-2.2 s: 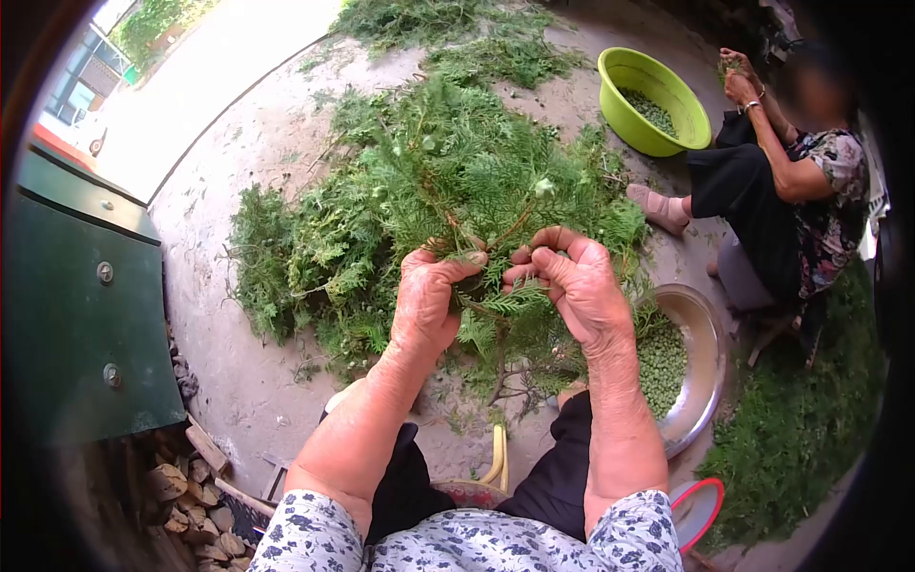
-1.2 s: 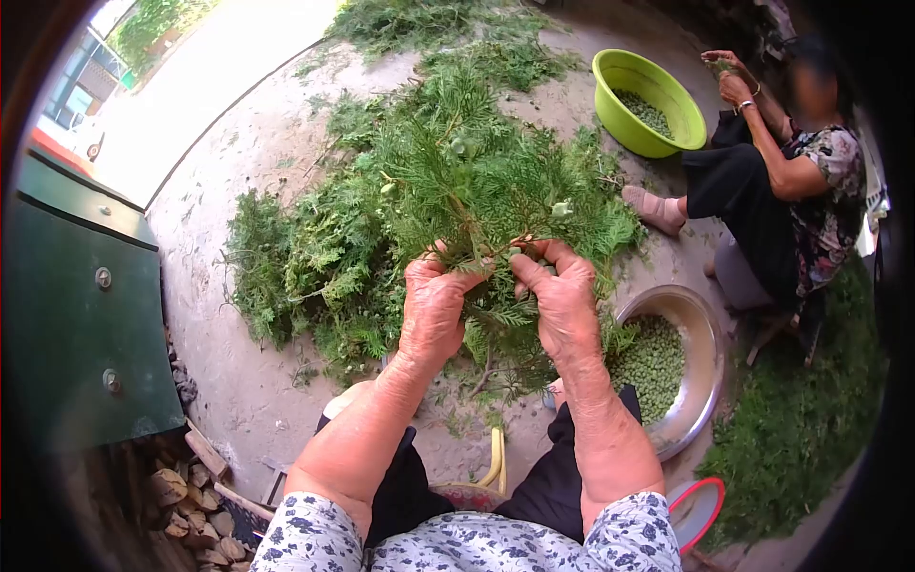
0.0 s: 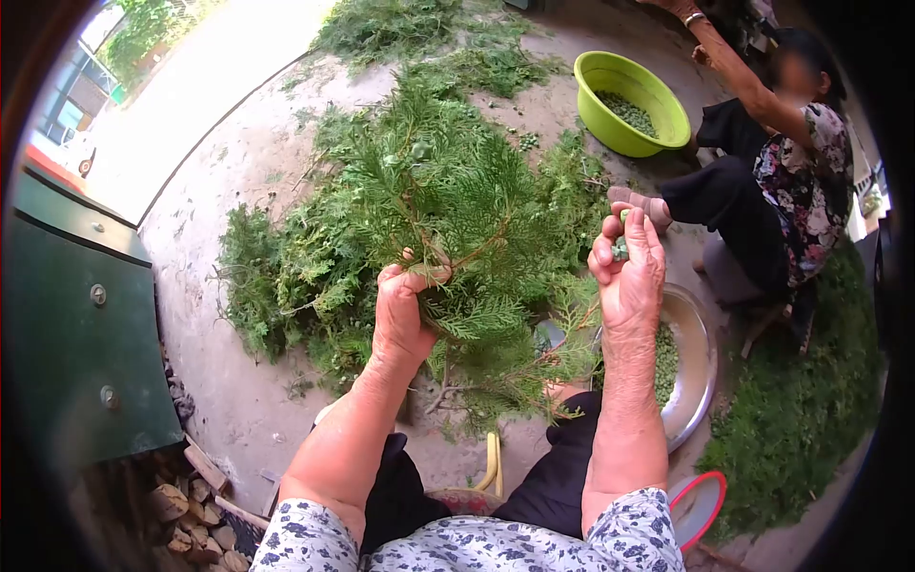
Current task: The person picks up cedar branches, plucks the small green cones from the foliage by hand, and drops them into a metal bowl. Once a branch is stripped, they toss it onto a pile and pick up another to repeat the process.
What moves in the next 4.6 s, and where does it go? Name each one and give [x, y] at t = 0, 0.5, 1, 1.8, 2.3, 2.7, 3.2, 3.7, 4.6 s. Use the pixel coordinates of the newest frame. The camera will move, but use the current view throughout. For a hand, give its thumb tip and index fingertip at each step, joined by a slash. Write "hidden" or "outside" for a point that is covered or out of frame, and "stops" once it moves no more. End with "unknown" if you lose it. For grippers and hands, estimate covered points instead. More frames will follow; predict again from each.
leafy cedar branch: [455, 257] [425, 253] [391, 281] [365, 289] [457, 265] [444, 258] [420, 255] [419, 275] [434, 272]
left hand: [435, 271]/[433, 251] [383, 230]/[398, 230] [335, 249]/[377, 239] [303, 236]/[352, 209] [459, 270]/[463, 218] [460, 313]/[457, 257] [410, 283]/[419, 252] [400, 236]/[425, 223] [436, 246]/[439, 247]
right hand: [642, 208]/[619, 210] [693, 321]/[692, 330] [676, 262]/[670, 254] [484, 291]/[476, 281] [509, 271]/[494, 249] [475, 326]/[472, 299] [467, 301]/[461, 273] [457, 314]/[440, 298] [489, 262]/[491, 244]

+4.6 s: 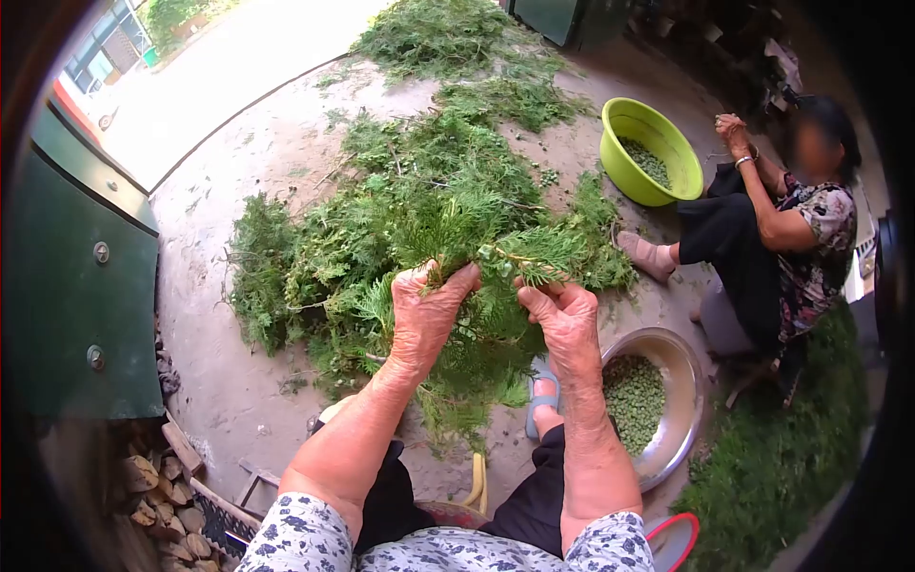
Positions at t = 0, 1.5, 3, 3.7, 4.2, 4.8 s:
leafy cedar branch: [469, 293] [494, 325] [478, 329] [485, 333] [489, 333] [473, 326]
handful of small green cones: hidden hidden [596, 281] [592, 286] [589, 290] [575, 311]
left hand: [474, 269]/[476, 271] [502, 303]/[492, 325] [499, 303]/[498, 304] [515, 308]/[513, 309] [515, 311]/[513, 318] [492, 346]/[520, 302]
right hand: [521, 291]/[522, 275] [574, 283]/[579, 263] [618, 262]/[602, 261] [518, 305]/[524, 284] [610, 272]/[598, 269] [545, 315]/[536, 288]

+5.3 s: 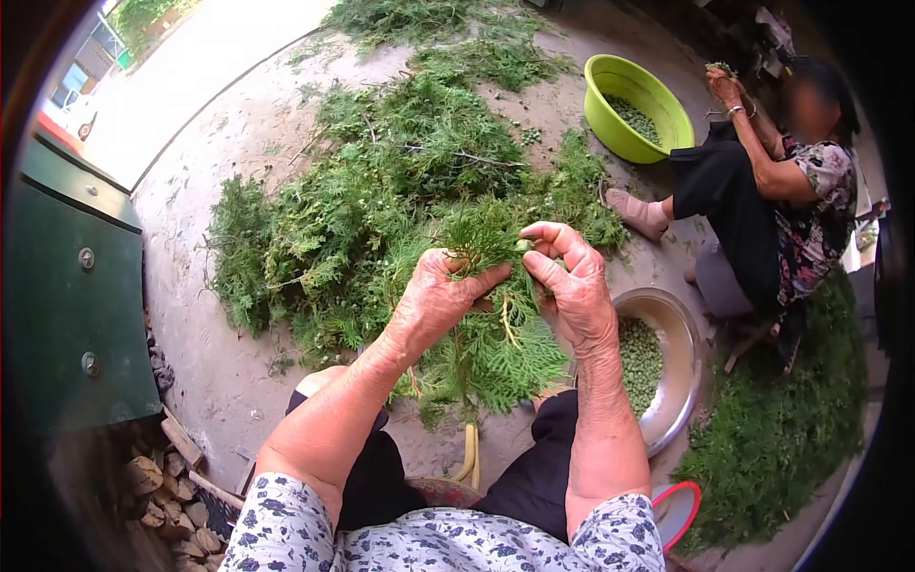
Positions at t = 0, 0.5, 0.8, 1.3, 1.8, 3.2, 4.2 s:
leafy cedar branch: [479, 307] [478, 308] [479, 321] [480, 391] [427, 440] [497, 394] [470, 414]
handful of small green cones: [540, 286] [542, 299] [543, 308] [627, 341] hidden hidden hidden
left hand: [508, 270]/[511, 258] [515, 276]/[514, 264] [524, 278]/[525, 271] [435, 339]/[442, 334] [313, 383]/[343, 388] [186, 340]/[196, 347] unknown
right hand: [528, 259]/[528, 245] [522, 267]/[520, 255] [531, 256]/[520, 267] [652, 326]/[636, 311] [724, 408]/[715, 395] [602, 442]/[607, 432] [556, 473]/[561, 458]

